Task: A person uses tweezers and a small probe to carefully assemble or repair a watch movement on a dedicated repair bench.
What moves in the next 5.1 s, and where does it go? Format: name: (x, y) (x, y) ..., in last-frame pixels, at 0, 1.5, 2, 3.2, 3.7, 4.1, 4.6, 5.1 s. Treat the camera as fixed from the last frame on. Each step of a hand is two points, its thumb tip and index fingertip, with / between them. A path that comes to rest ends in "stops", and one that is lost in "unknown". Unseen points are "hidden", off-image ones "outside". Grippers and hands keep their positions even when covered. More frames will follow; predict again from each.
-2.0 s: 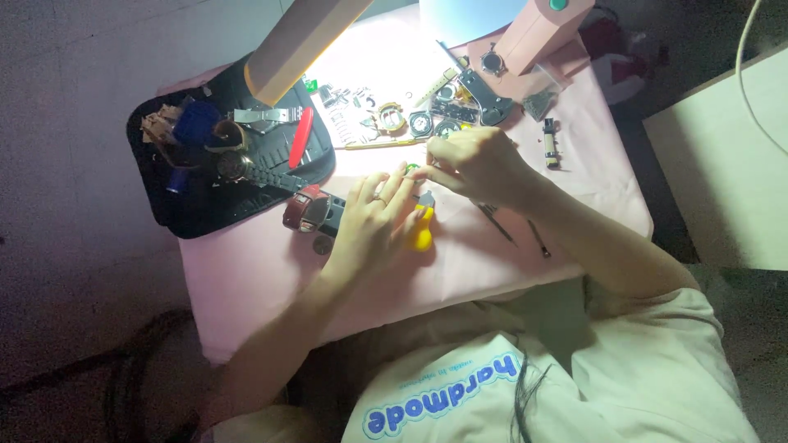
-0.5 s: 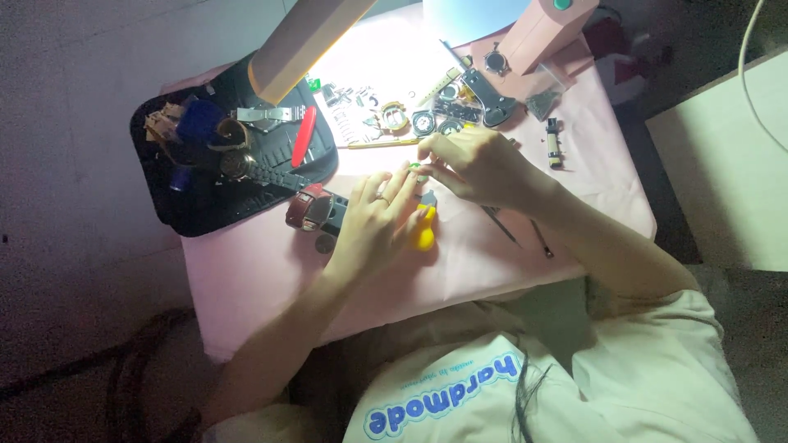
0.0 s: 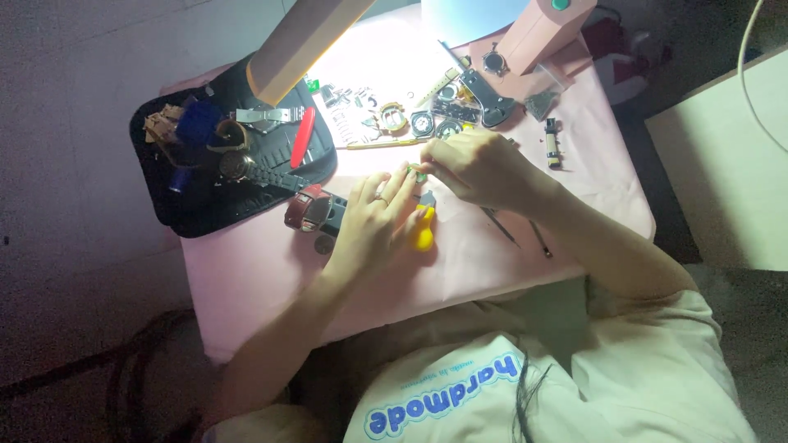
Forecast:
thin metal tweezers: (426, 165) (428, 169) (428, 168) (432, 166) (428, 169) (427, 168) (435, 152) (436, 151)
right hand: (424, 168)/(433, 162) (427, 170)/(449, 169) (425, 172)/(449, 166) (430, 174)/(446, 164) (429, 172)/(447, 169) (428, 169)/(448, 170) (439, 158)/(453, 157) (441, 160)/(454, 157)

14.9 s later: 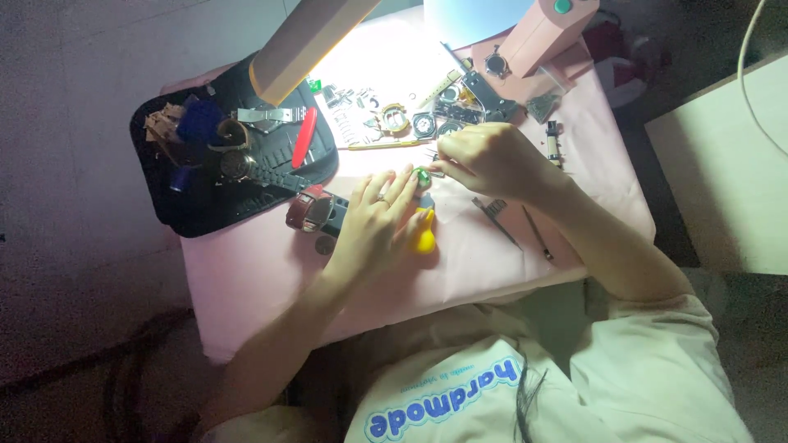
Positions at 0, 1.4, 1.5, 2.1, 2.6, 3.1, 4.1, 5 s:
thin metal tweezers: (436, 155) (433, 155) (432, 158) (431, 162) (422, 162) stops
right hand: (436, 164)/(449, 160) (434, 165)/(446, 159) (435, 164)/(449, 161) (432, 164)/(446, 161) (427, 166)/(421, 151) (424, 164)/(417, 144) (417, 164)/(415, 145) (422, 162)/(403, 132)

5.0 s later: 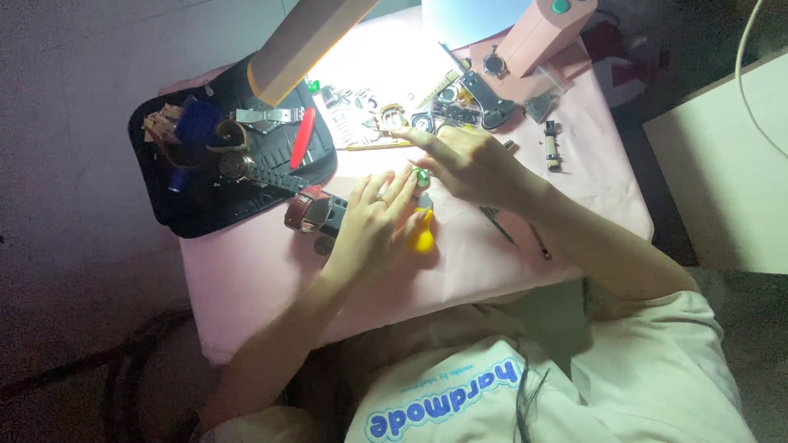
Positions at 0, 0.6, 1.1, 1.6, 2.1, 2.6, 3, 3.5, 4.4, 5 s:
right hand: (420, 163)/(401, 133) (422, 166)/(407, 147) (422, 165)/(408, 146) (426, 166)/(401, 148) (419, 165)/(409, 150) (426, 164)/(416, 158) (421, 164)/(414, 153) (420, 166)/(404, 154) (422, 162)/(405, 147) (424, 163)/(399, 152)

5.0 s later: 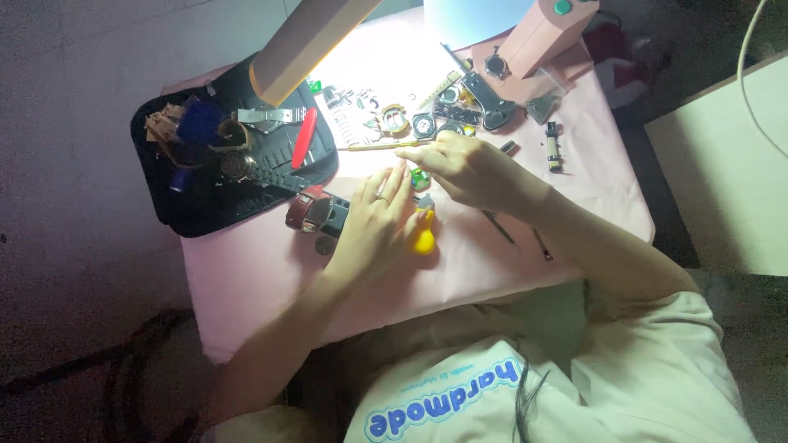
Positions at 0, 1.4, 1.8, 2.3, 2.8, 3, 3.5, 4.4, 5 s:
right hand: (426, 163)/(401, 153) (419, 177)/(388, 158) (422, 180)/(391, 162) (421, 181)/(390, 162) (416, 180)/(387, 161) (414, 186)/(393, 174) (418, 180)/(391, 162) (426, 166)/(397, 137) (423, 167)/(396, 145)

